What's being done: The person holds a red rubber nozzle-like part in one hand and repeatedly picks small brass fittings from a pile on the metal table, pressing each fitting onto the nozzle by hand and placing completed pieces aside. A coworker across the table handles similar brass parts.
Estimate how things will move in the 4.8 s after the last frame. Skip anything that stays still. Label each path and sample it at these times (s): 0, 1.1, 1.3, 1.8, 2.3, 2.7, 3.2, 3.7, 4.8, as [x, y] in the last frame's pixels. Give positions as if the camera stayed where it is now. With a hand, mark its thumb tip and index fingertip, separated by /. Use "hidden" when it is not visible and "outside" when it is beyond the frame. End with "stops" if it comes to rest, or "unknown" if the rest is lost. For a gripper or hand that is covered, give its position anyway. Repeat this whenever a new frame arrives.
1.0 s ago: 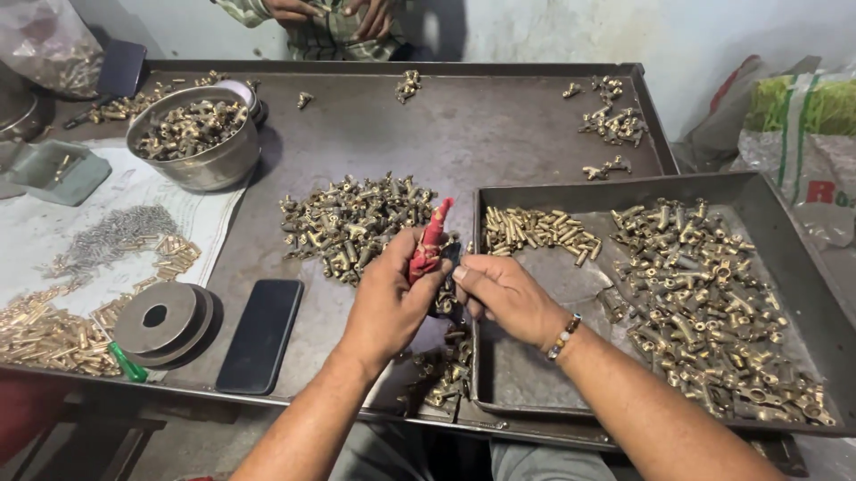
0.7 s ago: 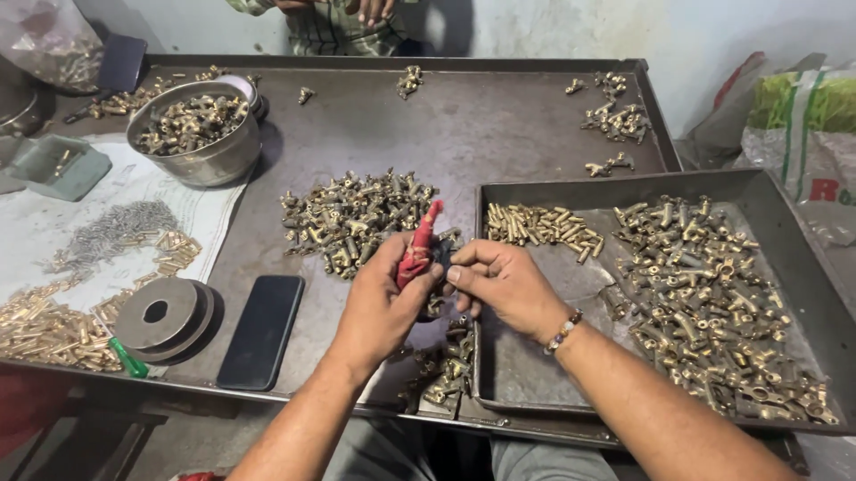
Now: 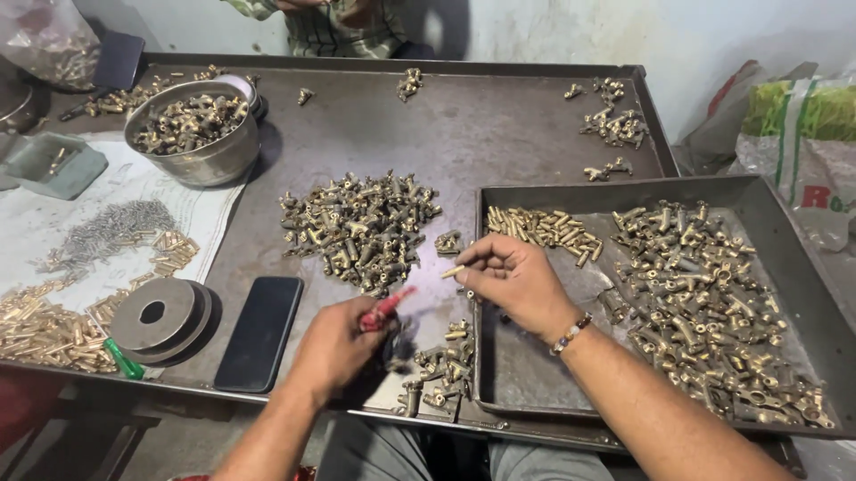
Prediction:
red nozzle-like tool with dark rag: [383, 311] [387, 304] [377, 300] [323, 223] [322, 240] [459, 262] [431, 254] [396, 308] [401, 313]
small brass pin: [453, 271] [427, 316] [417, 303] hidden hidden hidden hidden hidden hidden
small brass pin: hidden hidden hidden [497, 302] hidden hidden hidden [470, 246] [431, 315]
left hand: [388, 330]/[381, 320] [412, 321]/[412, 311] [402, 314]/[405, 305] [345, 232]/[324, 237] [345, 249]/[329, 262] [457, 282]/[444, 273] [450, 272]/[443, 278] [413, 329]/[397, 325] [422, 326]/[411, 327]
right hand: [463, 273]/[461, 262] [435, 311]/[431, 299] [439, 314]/[418, 290] [542, 234]/[539, 222] [501, 300]/[501, 290] [481, 267]/[478, 267] [471, 275]/[468, 278] [484, 247]/[482, 248] [443, 317]/[440, 305]

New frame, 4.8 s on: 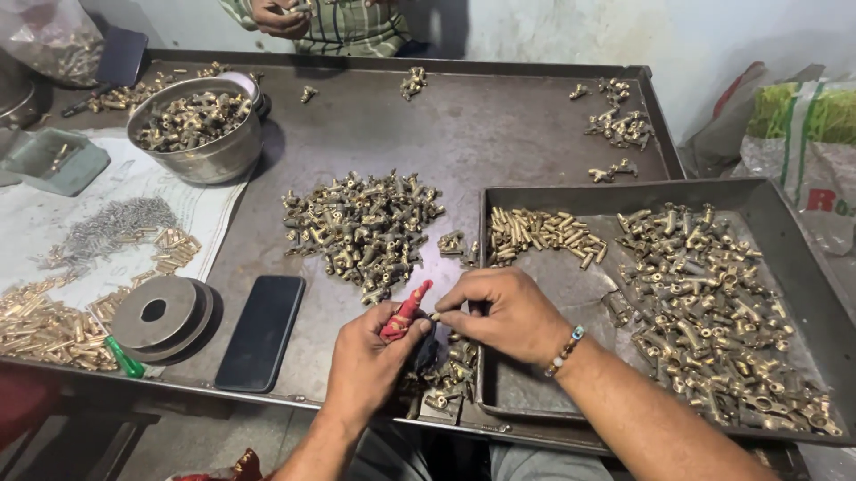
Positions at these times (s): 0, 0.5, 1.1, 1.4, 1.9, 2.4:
red nozzle-like tool with dark rag: [404, 314] [348, 247] [337, 229] [315, 235] [445, 267] [454, 252]
small brass pin: [513, 316] [513, 316] [505, 312] [498, 252] hidden hidden
left hand: [425, 327]/[414, 327] [372, 255]/[351, 274] [356, 239]/[330, 246] [341, 250]/[334, 246] [453, 278]/[446, 270] [461, 269]/[449, 254]
right hand: [447, 318]/[444, 306] [493, 251]/[486, 224] [519, 322]/[516, 303] [503, 268]/[510, 259] [475, 282]/[468, 277] [487, 259]/[478, 262]

